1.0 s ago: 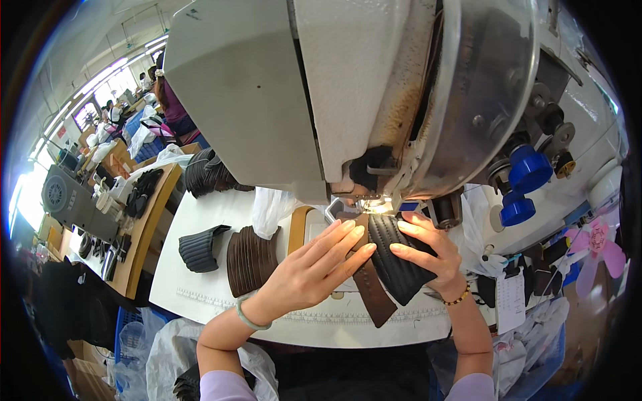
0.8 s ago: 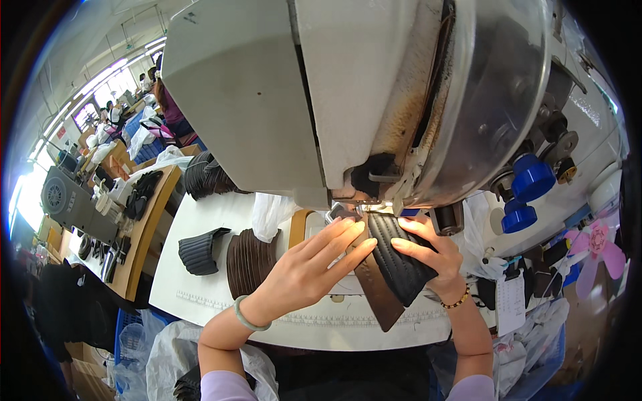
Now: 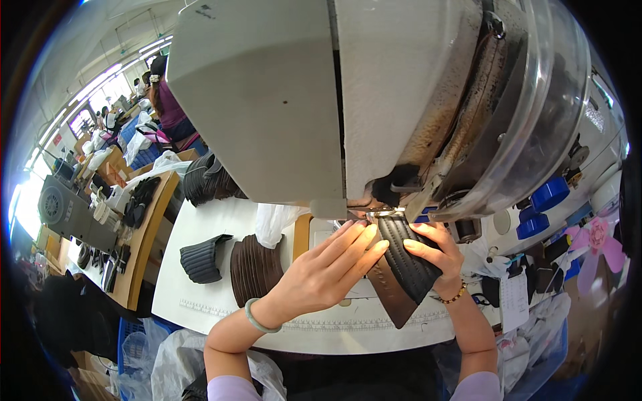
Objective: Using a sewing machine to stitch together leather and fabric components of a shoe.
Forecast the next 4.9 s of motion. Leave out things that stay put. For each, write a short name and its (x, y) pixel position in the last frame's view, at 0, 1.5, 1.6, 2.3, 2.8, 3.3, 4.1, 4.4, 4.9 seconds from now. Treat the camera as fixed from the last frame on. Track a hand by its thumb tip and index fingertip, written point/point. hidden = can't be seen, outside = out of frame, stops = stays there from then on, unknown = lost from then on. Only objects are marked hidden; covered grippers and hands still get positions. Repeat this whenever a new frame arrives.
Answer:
brown leather shoe piece: (386, 286) (383, 285) (384, 284) (390, 285) (364, 263) (386, 277) (379, 262) (376, 254) (368, 228)
black ribbed fabric shoe piece: (408, 261) (394, 252) (395, 251) (397, 252) (390, 249) (390, 240) (391, 230) (391, 230) (383, 237)
left hand: (354, 264)/(381, 240) (354, 273)/(369, 255) (356, 275)/(370, 256) (353, 272)/(370, 249) (355, 262)/(368, 244) (354, 277)/(377, 256) (352, 268)/(370, 241) (351, 257)/(367, 232) (357, 250)/(361, 233)
right hand: (400, 260)/(404, 242) (395, 270)/(392, 261) (394, 270)/(393, 261) (395, 267)/(392, 254) (388, 264)/(389, 256) (395, 264)/(390, 257) (395, 254)/(388, 245) (402, 246)/(389, 238) (389, 248)/(386, 240)

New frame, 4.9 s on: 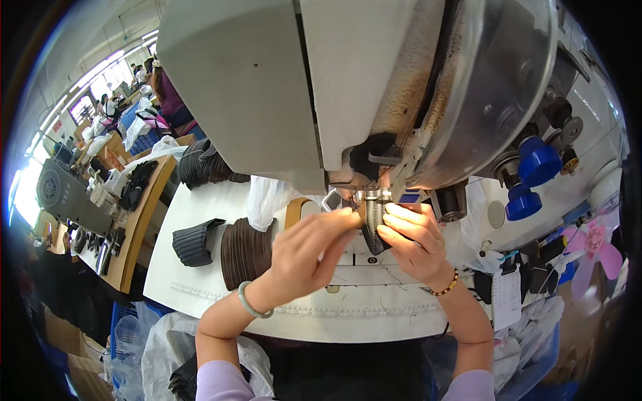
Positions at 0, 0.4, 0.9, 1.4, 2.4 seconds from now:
brown leather shoe piece: (359, 215) (368, 236) (364, 218) stops
black ribbed fabric shoe piece: (375, 225) (381, 230) (379, 215) (381, 214) (393, 216)
left hand: (348, 237)/(352, 219) (344, 254)/(361, 239) (351, 239)/(362, 226) (349, 240)/(359, 230) (352, 235)/(354, 231)
right hand: (381, 237)/(378, 228) (391, 241)/(383, 236) (376, 235)/(380, 226) (377, 238)/(386, 222) (386, 233)/(404, 202)

